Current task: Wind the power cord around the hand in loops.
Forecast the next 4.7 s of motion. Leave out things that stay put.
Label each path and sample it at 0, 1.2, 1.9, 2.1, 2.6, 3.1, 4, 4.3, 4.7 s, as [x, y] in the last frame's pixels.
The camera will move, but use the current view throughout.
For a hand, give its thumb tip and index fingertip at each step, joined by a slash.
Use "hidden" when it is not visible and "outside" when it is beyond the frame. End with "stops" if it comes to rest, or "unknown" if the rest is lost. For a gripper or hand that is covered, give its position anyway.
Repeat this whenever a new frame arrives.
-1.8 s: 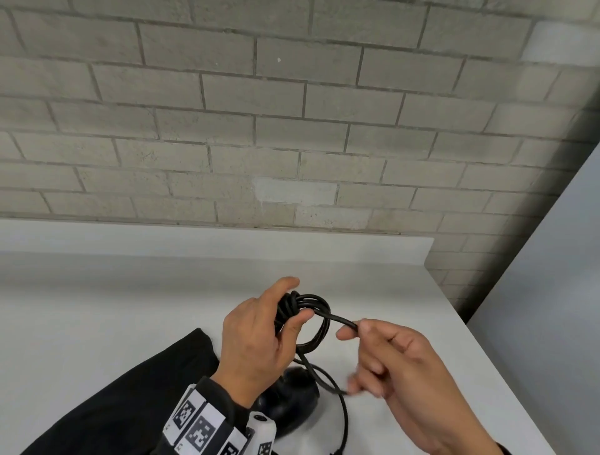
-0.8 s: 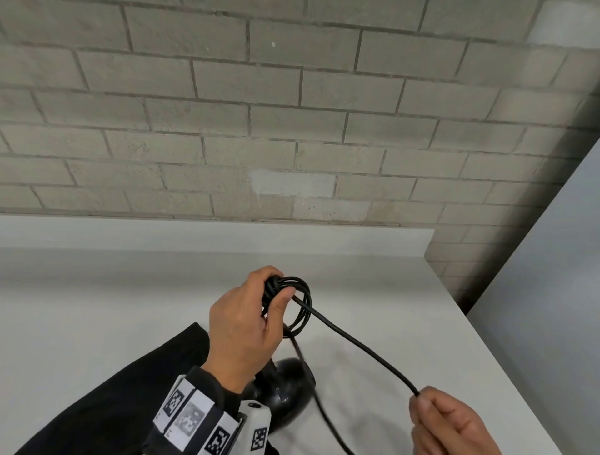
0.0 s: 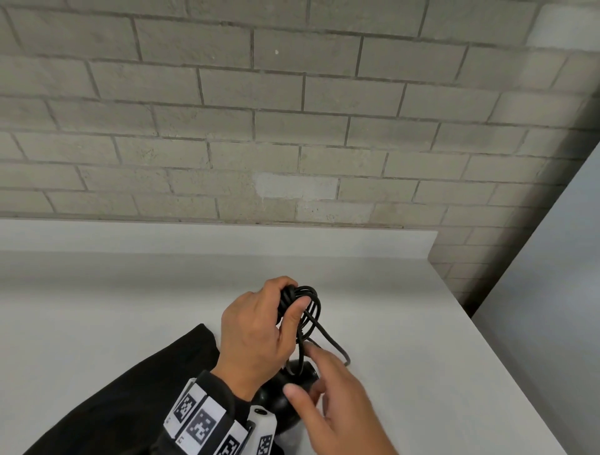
left hand: [304, 294]/[294, 285] [302, 297]/[300, 281] [325, 329]/[309, 298] [322, 330]/[310, 302] [313, 331]/[305, 297] [308, 311]/[303, 288] [313, 317]/[306, 302] [302, 304]/[294, 291] [312, 310]/[304, 299]
right hand: [283, 397]/[288, 351] [329, 341]/[324, 330] [308, 300]/[300, 299] [309, 302]/[306, 295] [315, 296]/[307, 304] [314, 339]/[315, 335] [329, 316]/[342, 363] [327, 351]/[320, 350] [361, 340]/[352, 372]

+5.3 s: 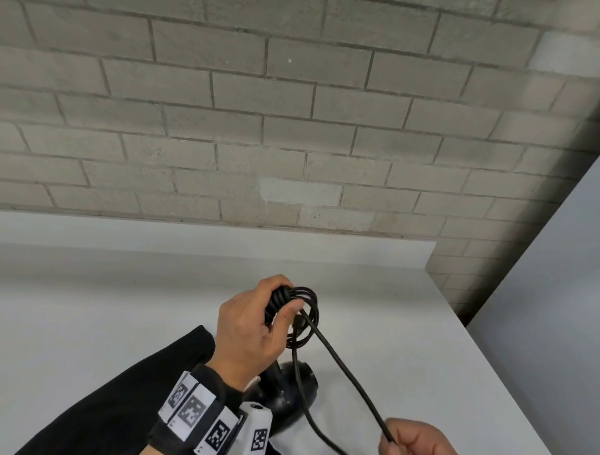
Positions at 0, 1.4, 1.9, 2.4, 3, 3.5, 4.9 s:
black hair dryer with power cord: [296, 333] [304, 333] [305, 337] [302, 336] [310, 346] [311, 347] [308, 342]
left hand: [300, 299]/[293, 285] [309, 304]/[303, 289] [310, 306]/[304, 293] [309, 308]/[303, 294] [327, 339]/[314, 314] [320, 334]/[307, 317] [317, 318]/[307, 308]
right hand: [383, 432]/[392, 454] [310, 397]/[302, 384] [363, 411]/[358, 413] [339, 354]/[334, 346] [319, 293]/[311, 302] [323, 303]/[316, 313] [313, 336]/[313, 365]

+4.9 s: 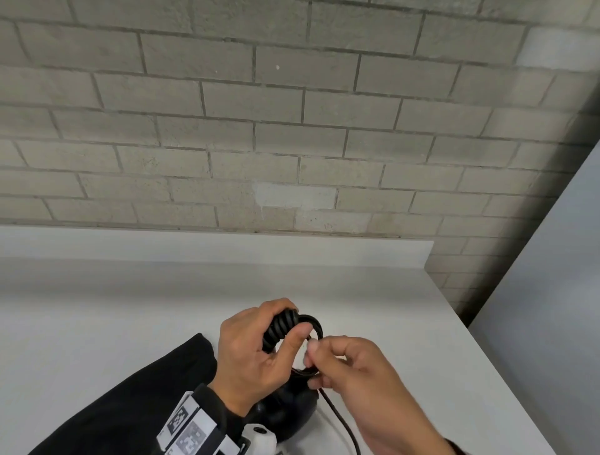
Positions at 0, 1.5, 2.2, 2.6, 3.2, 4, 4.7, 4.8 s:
left hand: [306, 323]/[297, 312] [297, 308]/[287, 300] [305, 310]/[295, 304] [306, 312]/[295, 305] [304, 311]/[294, 306] [308, 317]/[308, 296] [319, 346]/[310, 322] [317, 347]/[308, 323]
right hand: [304, 341]/[305, 370] outside [378, 405]/[398, 388] [273, 408]/[283, 375] [366, 454]/outside [350, 346]/[342, 342] [313, 310]/[312, 308] [313, 312]/[314, 312]

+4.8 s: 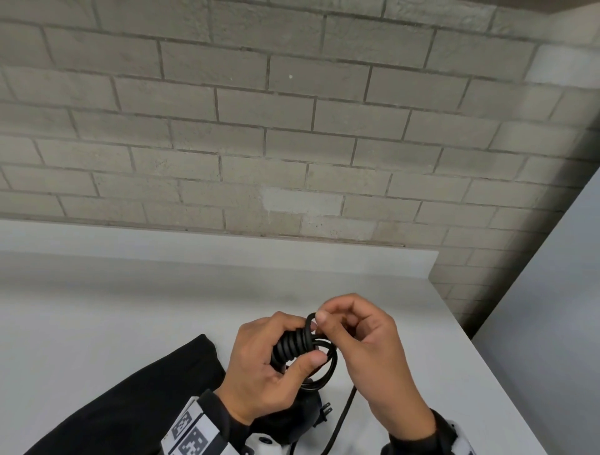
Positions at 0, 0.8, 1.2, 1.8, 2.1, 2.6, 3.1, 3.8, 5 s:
black hair dryer with power cord: [307, 357] [304, 357] [307, 357] [313, 359] [316, 360] [307, 345] [308, 352] [317, 351] [305, 341]
left hand: [323, 350]/[315, 326] [314, 341]/[309, 329] [312, 330]/[308, 319] [334, 347]/[324, 317] [325, 331]/[319, 313] [317, 325]/[315, 313] [321, 325]/[312, 311] [321, 320]/[312, 308] [307, 311]/[300, 302]
right hand: [320, 316]/[321, 316] [319, 335]/[318, 339] [315, 356]/[314, 351] [319, 346]/[314, 357] [319, 377]/[322, 363] [314, 348]/[318, 339] [323, 341]/[325, 372] [357, 344]/[349, 378] [400, 387]/[400, 406]

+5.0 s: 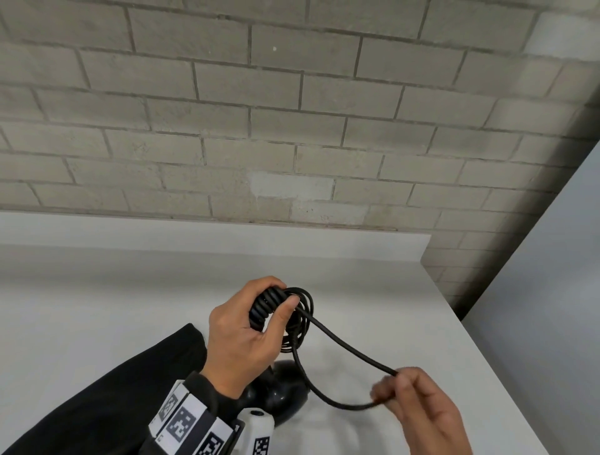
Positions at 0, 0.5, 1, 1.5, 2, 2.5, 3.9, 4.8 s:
black hair dryer with power cord: [291, 331] [290, 331] [288, 330] [287, 332] [284, 333] [289, 354] [285, 343] [289, 328]
left hand: [293, 301]/[286, 291] [295, 298]/[286, 290] [291, 300]/[286, 289] [294, 305]/[288, 295] [290, 305]/[288, 290] [289, 327]/[300, 316] [297, 326]/[293, 283] [292, 314]/[283, 288]
right hand: [389, 376]/[389, 394] [283, 389]/[279, 374] [371, 416]/[363, 442] [304, 369]/[318, 323] [314, 364]/[309, 359] [314, 290]/[302, 297] [299, 329]/[291, 316] [291, 325]/[291, 323]

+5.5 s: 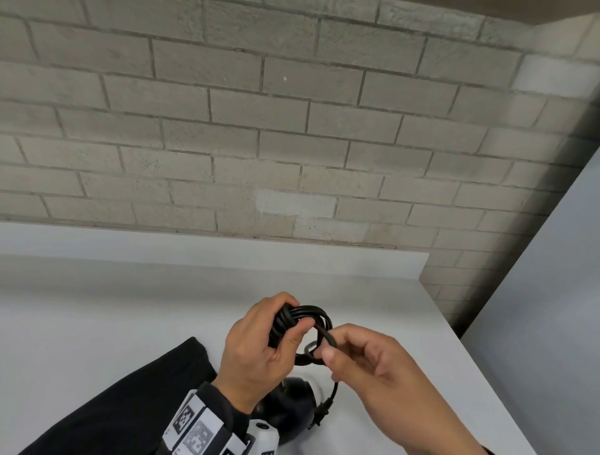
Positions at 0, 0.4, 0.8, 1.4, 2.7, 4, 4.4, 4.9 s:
right hand: [322, 347]/[318, 360] [349, 344]/[344, 367] [390, 397]/[368, 407] [396, 365]/[364, 344] [347, 360]/[343, 360] [306, 353]/[304, 349] [303, 347]/[301, 329] [324, 327]/[346, 376]

